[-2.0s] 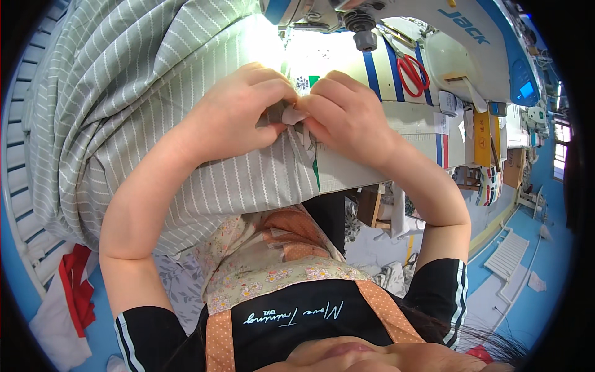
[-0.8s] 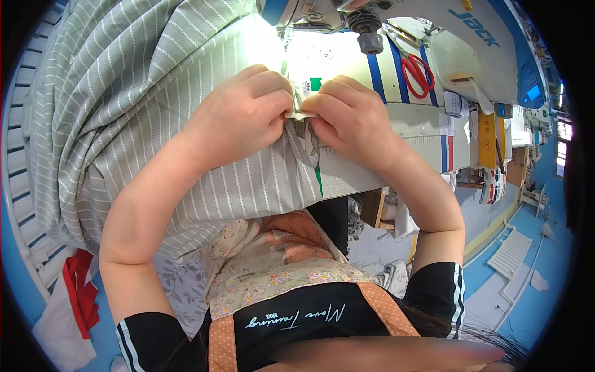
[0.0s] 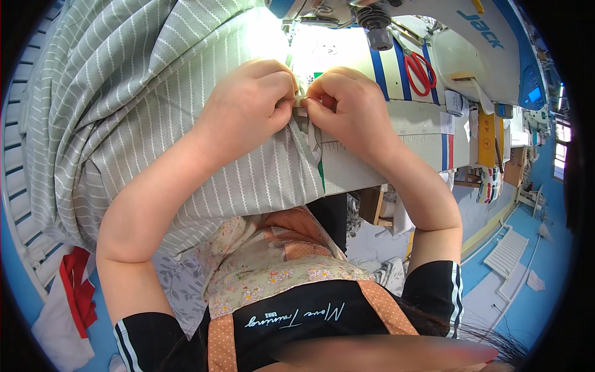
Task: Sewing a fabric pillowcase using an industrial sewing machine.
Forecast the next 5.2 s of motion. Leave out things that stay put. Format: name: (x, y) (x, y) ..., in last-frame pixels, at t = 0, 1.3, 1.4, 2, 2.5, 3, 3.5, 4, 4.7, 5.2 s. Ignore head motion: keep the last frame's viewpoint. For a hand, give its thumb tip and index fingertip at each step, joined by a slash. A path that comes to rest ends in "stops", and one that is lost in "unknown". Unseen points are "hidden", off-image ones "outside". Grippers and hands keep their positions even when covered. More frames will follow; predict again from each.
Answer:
grey striped fabric cover: (169, 116) (164, 115) (164, 116) (166, 112) (164, 117) stops
left hand: (288, 101)/(286, 96) (291, 100)/(290, 92) (291, 98)/(290, 91) (288, 92)/(290, 86) (290, 93)/(292, 87) (291, 95)/(295, 90) (290, 98)/(294, 93) (281, 111)/(288, 105) (278, 110)/(290, 104) (274, 112)/(283, 108)
right hand: (310, 100)/(317, 94) (315, 101)/(311, 90) (315, 101)/(312, 90) (309, 102)/(313, 93) (312, 103)/(318, 96) (314, 105)/(317, 99) (314, 107)/(318, 99) (315, 112)/(311, 107) (312, 115)/(312, 106) (312, 108)/(314, 101)

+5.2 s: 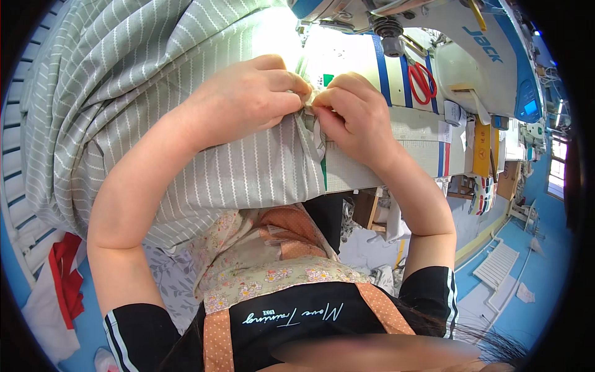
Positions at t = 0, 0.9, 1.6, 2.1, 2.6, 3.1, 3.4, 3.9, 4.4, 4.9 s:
grey striped fabric cover: (169, 108) (174, 102) (175, 105) (177, 101) (175, 97) (180, 94) (175, 100) (176, 103) (179, 101) (185, 92)
right hand: (319, 108)/(321, 101) (320, 102)/(324, 97) (328, 119)/(312, 105) (328, 121)/(310, 105) (326, 121)/(309, 105) (319, 120)/(306, 104) (318, 120)/(305, 102) (327, 124)/(312, 109) (330, 125)/(313, 112) (345, 114)/(335, 103)

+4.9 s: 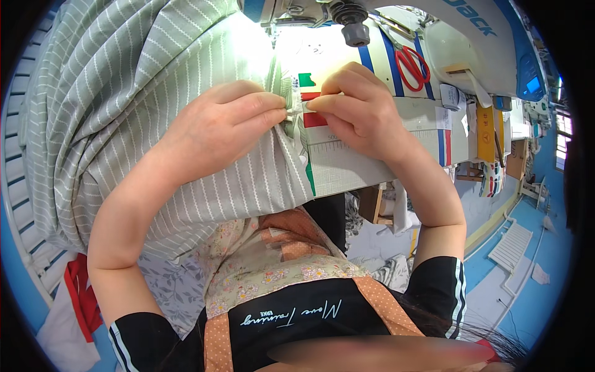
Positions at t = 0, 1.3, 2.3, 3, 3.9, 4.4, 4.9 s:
left hand: (259, 126)/(278, 113) (259, 125)/(274, 113) (259, 125)/(274, 114) (258, 123)/(273, 113) (254, 126)/(274, 116) (262, 119)/(272, 112) (265, 113)/(273, 104)
right hand: (329, 111)/(316, 102) (314, 126)/(301, 116) (318, 126)/(299, 116) (318, 133)/(298, 122) (308, 123)/(290, 110) (311, 124)/(289, 111) (314, 125)/(295, 115)

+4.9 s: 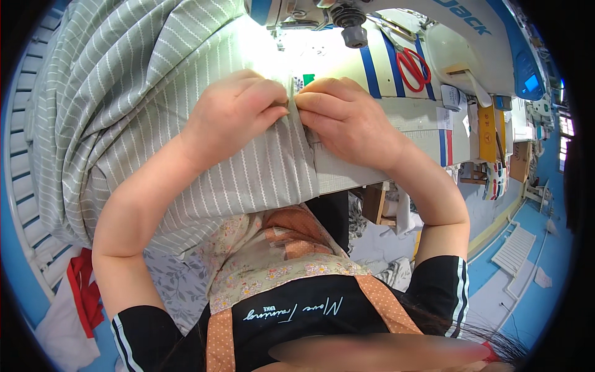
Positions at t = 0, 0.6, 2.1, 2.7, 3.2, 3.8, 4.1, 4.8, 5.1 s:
grey striped fabric cover: (167, 113) (164, 120) (162, 131) (154, 154) (130, 140) (153, 123) (158, 120) (179, 123) (179, 118)
left hand: (271, 113)/(278, 104) (261, 132)/(280, 116) (297, 218)/(303, 210) (253, 150)/(252, 139) (226, 98)/(223, 77) (263, 66)/(262, 58) (252, 76)/(247, 68) (254, 27)/(247, 17) (253, 19)/(245, 17)
right hand: (318, 125)/(299, 114) (321, 124)/(304, 115) (317, 143)/(287, 126) (289, 70)/(285, 66) (283, 77)/(286, 71) (300, 130)/(288, 124) (301, 132)/(287, 127) (302, 137)/(287, 129) (298, 121)/(285, 111)

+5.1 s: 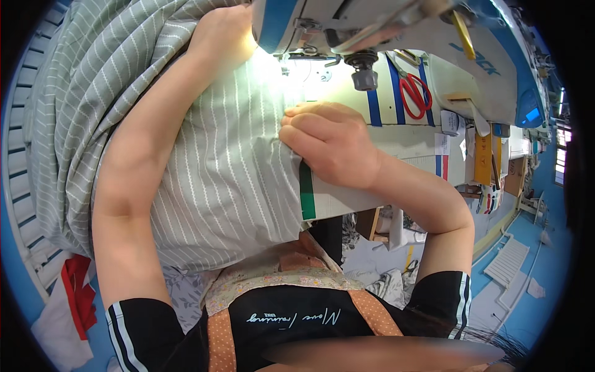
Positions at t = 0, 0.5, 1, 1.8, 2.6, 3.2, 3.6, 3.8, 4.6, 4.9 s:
grey striped fabric cover: (181, 135) (181, 128) (179, 142) (163, 149) (159, 123) (163, 125) (183, 134) (176, 139) (164, 125) (160, 120)
left hand: (260, 34)/(251, 31) (261, 22)/(256, 13) (187, 109)/(172, 81) (160, 104)/(164, 87) (253, 112)/(278, 95) (250, 102)/(276, 88) (184, 93)/(185, 73) (196, 75)/(211, 52) (249, 101)/(281, 86) (253, 96)/(284, 83)
right hand: (300, 145)/(288, 136) (296, 132)/(284, 121) (299, 118)/(284, 106) (309, 120)/(284, 105) (306, 128)/(287, 113) (307, 121)/(286, 105) (306, 126)/(282, 106) stops

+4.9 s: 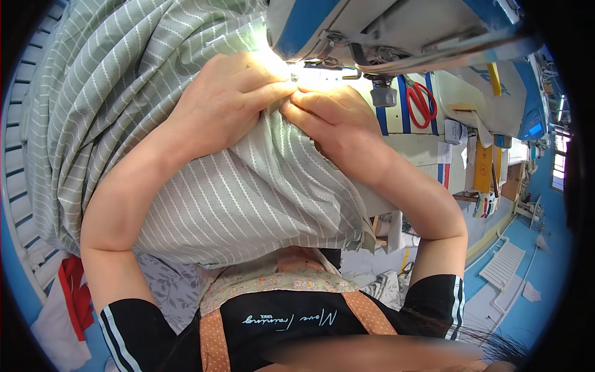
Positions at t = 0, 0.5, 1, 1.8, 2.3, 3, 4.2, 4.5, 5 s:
grey striped fabric cover: (163, 123) (161, 123) (183, 154) (187, 160) (151, 174) (120, 158) (189, 267) (204, 251) (174, 340)
left hand: (260, 100)/(292, 88) (262, 96)/(290, 86) (263, 94)/(290, 85) (267, 88)/(288, 82) (254, 151)/(264, 129) (123, 192)/(109, 186) (170, 248)/(153, 240) (189, 250)/(175, 243) (178, 317)/(176, 316)
right hand: (308, 131)/(288, 113) (309, 130)/(287, 111) (312, 130)/(288, 112) (316, 128)/(294, 110) (308, 179)/(295, 174) (175, 111)/(131, 79) (217, 280)/(198, 258) (223, 275)/(204, 248) outside

